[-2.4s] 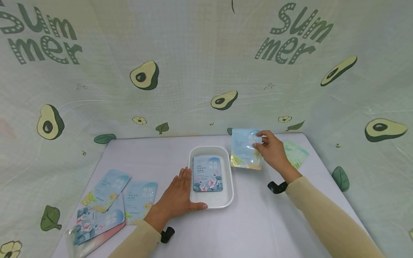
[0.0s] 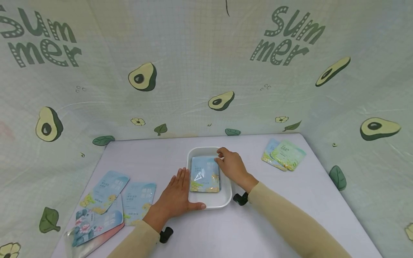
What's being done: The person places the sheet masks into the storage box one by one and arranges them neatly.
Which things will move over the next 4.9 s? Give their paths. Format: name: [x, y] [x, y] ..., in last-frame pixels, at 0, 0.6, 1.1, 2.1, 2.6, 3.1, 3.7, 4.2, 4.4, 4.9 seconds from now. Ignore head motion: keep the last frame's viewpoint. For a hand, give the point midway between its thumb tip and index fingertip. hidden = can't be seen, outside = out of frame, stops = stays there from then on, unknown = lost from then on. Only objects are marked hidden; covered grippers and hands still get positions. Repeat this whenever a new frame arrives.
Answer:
green sheet mask packet: [288, 156] [288, 156] [288, 154] [250, 161] [249, 164] stops
right hand: [217, 157] [262, 155] [282, 161] [249, 180] [256, 161] [254, 160] stops

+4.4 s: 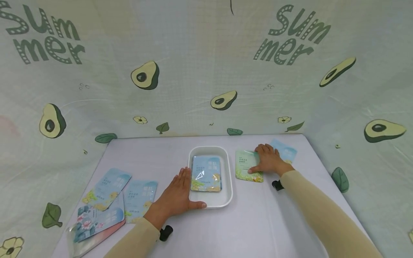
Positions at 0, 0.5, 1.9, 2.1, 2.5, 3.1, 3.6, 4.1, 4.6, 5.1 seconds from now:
green sheet mask packet: [248, 166] [249, 166] [244, 169] [244, 170] [249, 163] [248, 145] [218, 159] [208, 168] [207, 172] [207, 172]
right hand: [254, 162] [254, 163] [253, 161] [252, 161] [258, 152] [259, 134] [226, 147] [215, 157] [222, 154] [263, 156]

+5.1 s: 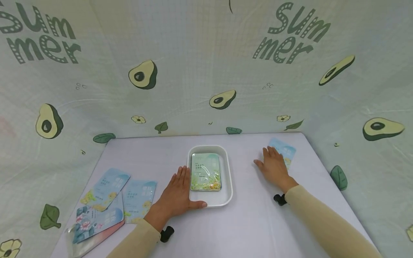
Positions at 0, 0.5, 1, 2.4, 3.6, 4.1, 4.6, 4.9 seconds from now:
blue and yellow sheet mask packet: [282, 152] [280, 152] [278, 153] [249, 165] [248, 165] [249, 163] [249, 166] [248, 160]
right hand: [263, 156] [275, 159] [273, 160] [253, 159] [253, 163] [254, 156] [256, 160] [257, 154]

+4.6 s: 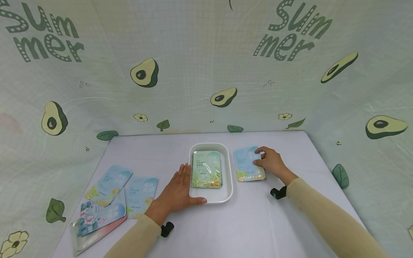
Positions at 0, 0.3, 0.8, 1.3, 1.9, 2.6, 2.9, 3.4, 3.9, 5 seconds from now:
blue and yellow sheet mask packet: [249, 164] [249, 158] [248, 148] [219, 161] [206, 167] stops
blue and yellow sheet mask packet: [141, 197] [141, 197] [141, 197] [141, 197] [141, 197] [141, 197] [141, 197] [141, 197] [142, 197] [163, 175]
right hand: [257, 158] [258, 152] [259, 142] [228, 154] [215, 160] [231, 169] [229, 182] unknown

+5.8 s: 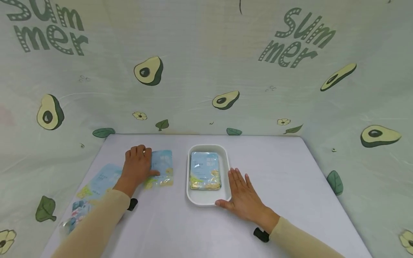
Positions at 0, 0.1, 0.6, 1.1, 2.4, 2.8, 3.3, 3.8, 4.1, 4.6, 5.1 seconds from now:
blue and yellow sheet mask packet: [159, 168] [158, 168] [158, 170] [159, 166] [203, 166] [206, 167] [206, 169] stops
blue and yellow sheet mask packet: [102, 183] [102, 183] [102, 183] [102, 183] [102, 183] [102, 183] [102, 183] [102, 183] [102, 183] [112, 181] [137, 173]
left hand: [151, 166] [150, 166] [147, 163] [152, 161] [196, 159] [201, 161] [196, 159] [161, 164] [116, 178] [108, 192] [142, 186]

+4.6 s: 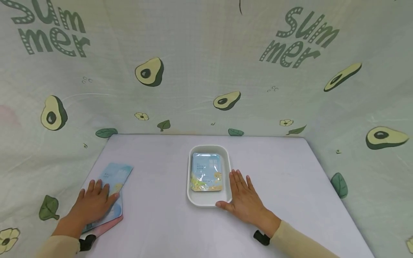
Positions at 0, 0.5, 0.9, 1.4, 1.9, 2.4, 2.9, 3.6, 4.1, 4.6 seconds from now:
blue and yellow sheet mask packet: [110, 182] [134, 174] [145, 183] [146, 183] [144, 177] [142, 173] [143, 173] [143, 170] [162, 161] [206, 170]
left hand: [110, 192] [144, 186] [142, 183] [145, 179] [141, 173] [138, 165] [136, 163] [136, 161] [155, 151] [201, 161]

